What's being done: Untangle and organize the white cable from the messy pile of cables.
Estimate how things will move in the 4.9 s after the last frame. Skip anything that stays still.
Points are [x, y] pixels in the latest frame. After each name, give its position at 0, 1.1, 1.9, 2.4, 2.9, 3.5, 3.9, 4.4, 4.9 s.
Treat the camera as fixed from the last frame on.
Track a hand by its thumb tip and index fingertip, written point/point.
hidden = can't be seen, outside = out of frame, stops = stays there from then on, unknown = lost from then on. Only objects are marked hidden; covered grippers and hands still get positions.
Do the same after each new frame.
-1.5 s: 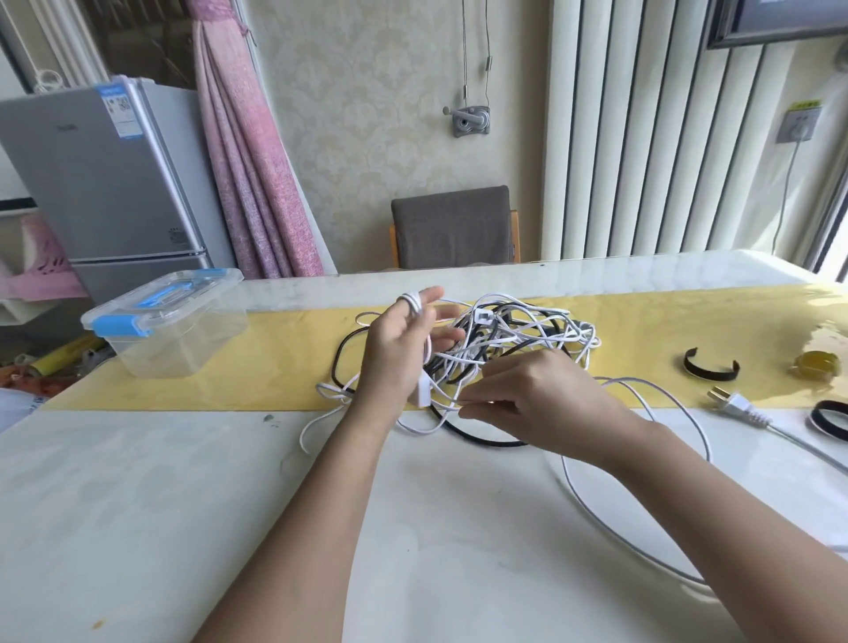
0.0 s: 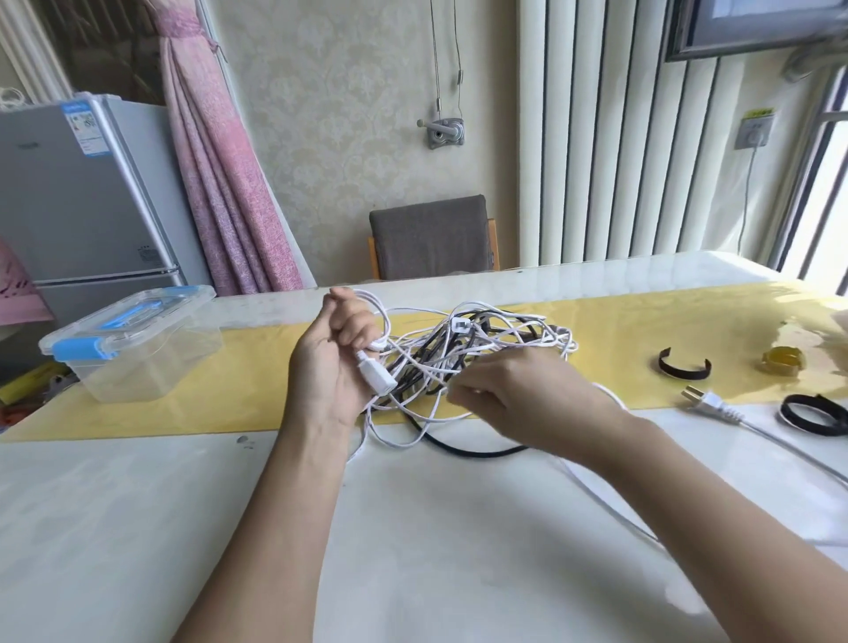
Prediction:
white extension cord: [375, 351] [459, 412] [378, 332] [421, 332] [452, 389] [397, 333] [422, 338] [439, 398] [440, 407]
left hand: [351, 297]/[353, 295] [487, 377]/[495, 421] [363, 298]/[375, 279] [434, 328]/[434, 349] [473, 343]/[449, 398] [394, 296]/[409, 284] [423, 304]/[438, 321] [440, 342]/[432, 398] [461, 347]/[429, 413]
right hand: [459, 387]/[468, 403] [583, 304]/[565, 295] [501, 380]/[487, 374] [498, 375]/[485, 399] [581, 332]/[575, 341] [526, 386]/[503, 382] [497, 405]/[481, 415] [472, 404]/[523, 399] [507, 352]/[520, 366]

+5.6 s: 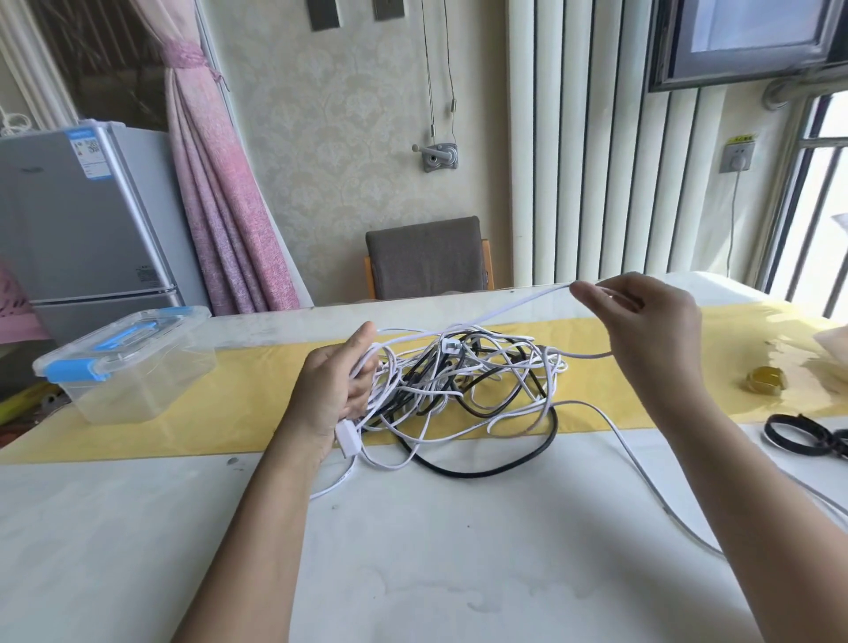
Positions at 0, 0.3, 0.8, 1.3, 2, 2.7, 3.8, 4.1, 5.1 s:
white extension cord: [374, 378] [405, 404] [303, 347] [315, 321] [437, 408] [404, 389] [440, 396] [394, 360] [424, 413]
left hand: [374, 323]/[361, 373] [409, 349]/[391, 412] [301, 334]/[280, 328] [337, 319]/[344, 340] [442, 355]/[435, 421] [394, 320]/[422, 345] [449, 352]/[445, 413] [391, 316]/[397, 347] [439, 357]/[434, 419]
right hand: [572, 285]/[582, 303] [589, 283]/[591, 301] [460, 383]/[475, 404] [418, 414]/[414, 420] [512, 319]/[507, 327] [431, 429]/[458, 445] [546, 308]/[530, 290] [496, 350]/[485, 350] [447, 379]/[450, 390]

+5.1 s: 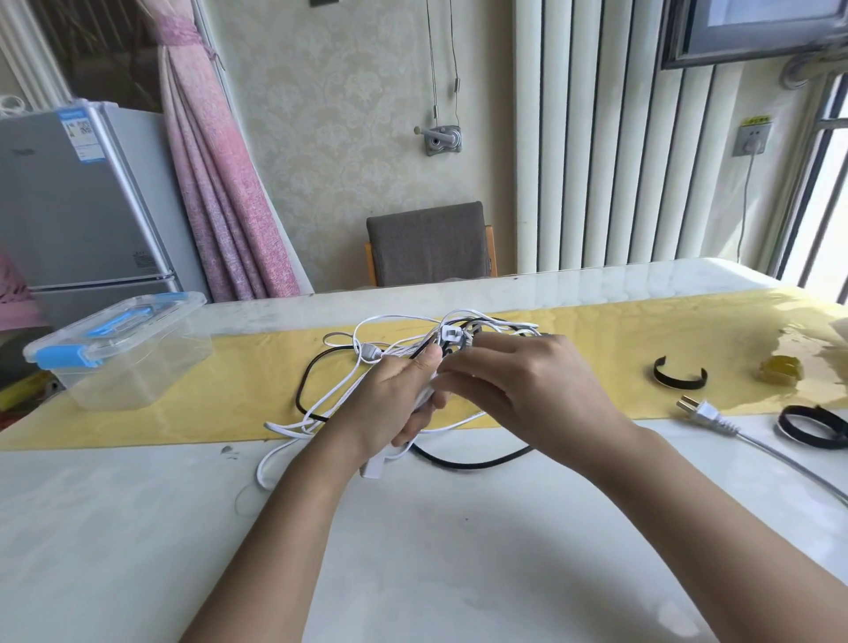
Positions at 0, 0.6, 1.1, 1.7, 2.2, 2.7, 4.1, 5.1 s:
white extension cord: [421, 402] [420, 372] [377, 347] [434, 388] [407, 361] [340, 333] [446, 384] [490, 355]
black velcro cable tie: [680, 379] [680, 379] [680, 379] [680, 379] [680, 379] [680, 379] [680, 379] [650, 360]
left hand: [437, 343]/[431, 408] [417, 319]/[417, 380] [354, 293]/[382, 324] [444, 341]/[447, 418] [402, 296]/[430, 352] [311, 300]/[335, 293] [449, 330]/[447, 392] [477, 346]/[487, 359]
right hand: [445, 367]/[449, 378] [486, 330]/[477, 337] [434, 413]/[446, 426] [472, 337]/[466, 346] [549, 304]/[536, 306] [464, 374]/[464, 389] [466, 359]/[428, 352] [548, 300]/[541, 333]

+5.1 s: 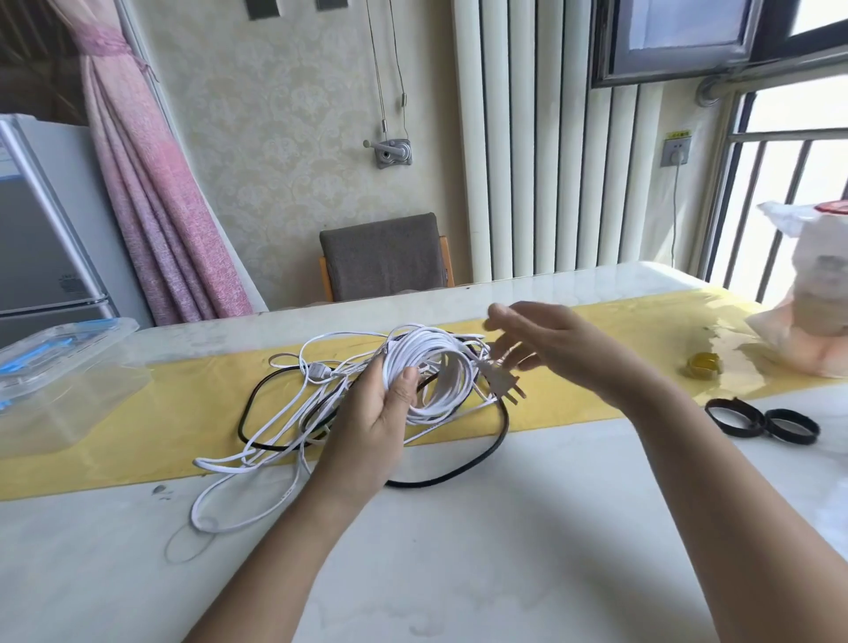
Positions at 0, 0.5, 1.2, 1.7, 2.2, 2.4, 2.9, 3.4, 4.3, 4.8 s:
white extension cord: [429, 371] [403, 370] [392, 371] [420, 384] [416, 389] [415, 388] [409, 387] [404, 396] [406, 411] [422, 430]
black velcro cable tie: [588, 365] [582, 359] [431, 384] [438, 362] [440, 361] [441, 370] [441, 365] [447, 369] [438, 380] [436, 392]
left hand: [414, 364]/[426, 375] [388, 355]/[387, 379] [390, 366]/[363, 394] [419, 372]/[402, 386] [422, 369]/[437, 354] [421, 369]/[434, 340] [410, 366]/[416, 350] [408, 372]/[418, 349] [421, 385]/[419, 374] [434, 397]/[436, 383]
right hand: [482, 314]/[481, 345] [595, 356]/[597, 370] [418, 392]/[416, 396] [429, 375]/[439, 351] [428, 371]/[439, 355] [424, 370]/[439, 362] [417, 386]/[431, 375] [412, 388]/[426, 381] [434, 393]/[427, 389] [434, 375]/[437, 370]

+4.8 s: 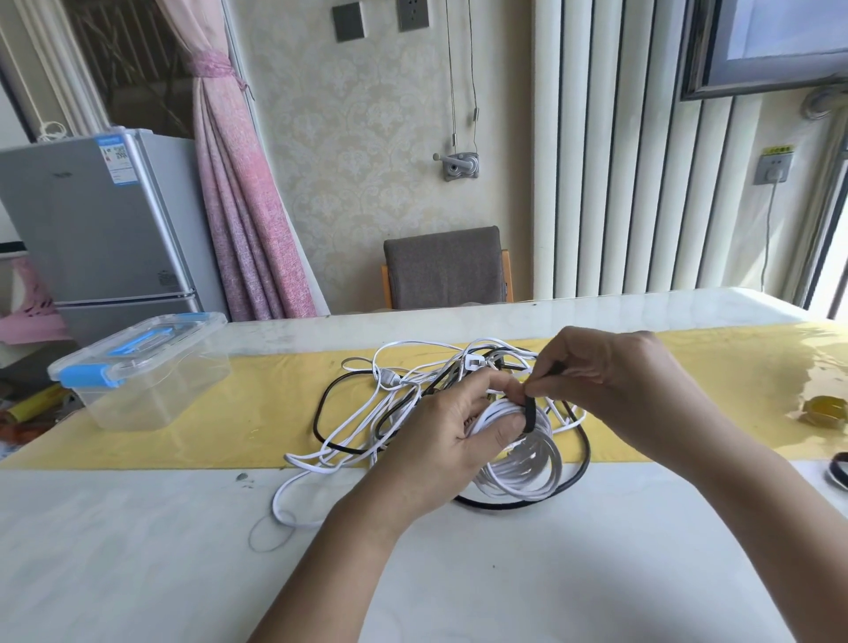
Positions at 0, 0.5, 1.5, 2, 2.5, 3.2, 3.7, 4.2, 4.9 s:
white extension cord: [514, 451] [513, 453] [523, 435] [525, 432] [486, 416] [494, 436] [506, 412] [211, 387] [149, 479]
black velcro cable tie: [529, 412] [528, 409] [545, 412] [534, 397] [484, 373] [493, 392] [507, 376] [172, 376] [126, 481]
left hand: [530, 418]/[530, 403] [536, 428]/[525, 410] [546, 423]/[538, 386] [546, 414]/[533, 387] [488, 385]/[478, 419] [490, 396]/[496, 430] [494, 381]/[506, 411] [189, 371]/[204, 375] [236, 413]/[225, 397]
right hand: [529, 395]/[536, 391] [527, 386]/[528, 384] [520, 384]/[522, 388] [514, 355]/[520, 416] [489, 413]/[492, 390] [497, 408]/[501, 409] [514, 364]/[518, 360] [513, 402]/[512, 384] [522, 421]/[513, 396]

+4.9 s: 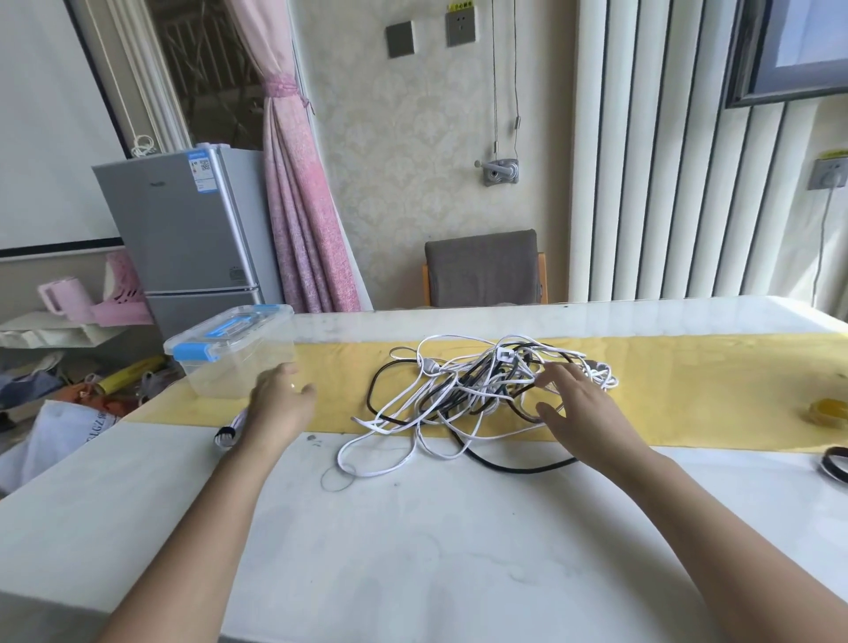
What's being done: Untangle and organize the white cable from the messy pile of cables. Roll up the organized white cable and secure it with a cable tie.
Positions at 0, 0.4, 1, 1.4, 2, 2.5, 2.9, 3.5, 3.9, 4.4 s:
tangled pile of black and white cables: [466, 391] [500, 385] [502, 403] [486, 406] [513, 400] [523, 400] [517, 398] [508, 405] [512, 406] [515, 399]
left hand: [312, 384]/[302, 372] [501, 368]/[492, 354] [530, 449]/[548, 434] [513, 479]/[560, 447] [513, 417]/[522, 412] [518, 406]/[505, 409] [491, 384]/[513, 373] [495, 355]/[519, 343] [446, 328]/[457, 337] [556, 437]/[565, 429]
right hand: [543, 404]/[536, 383] [556, 400]/[552, 367] [589, 346]/[584, 353] [567, 418]/[554, 402] [579, 338]/[587, 349] [633, 327]/[639, 338] [592, 342]/[596, 368] [535, 364]/[545, 351] [661, 287]/[627, 276] [670, 286]/[654, 299]

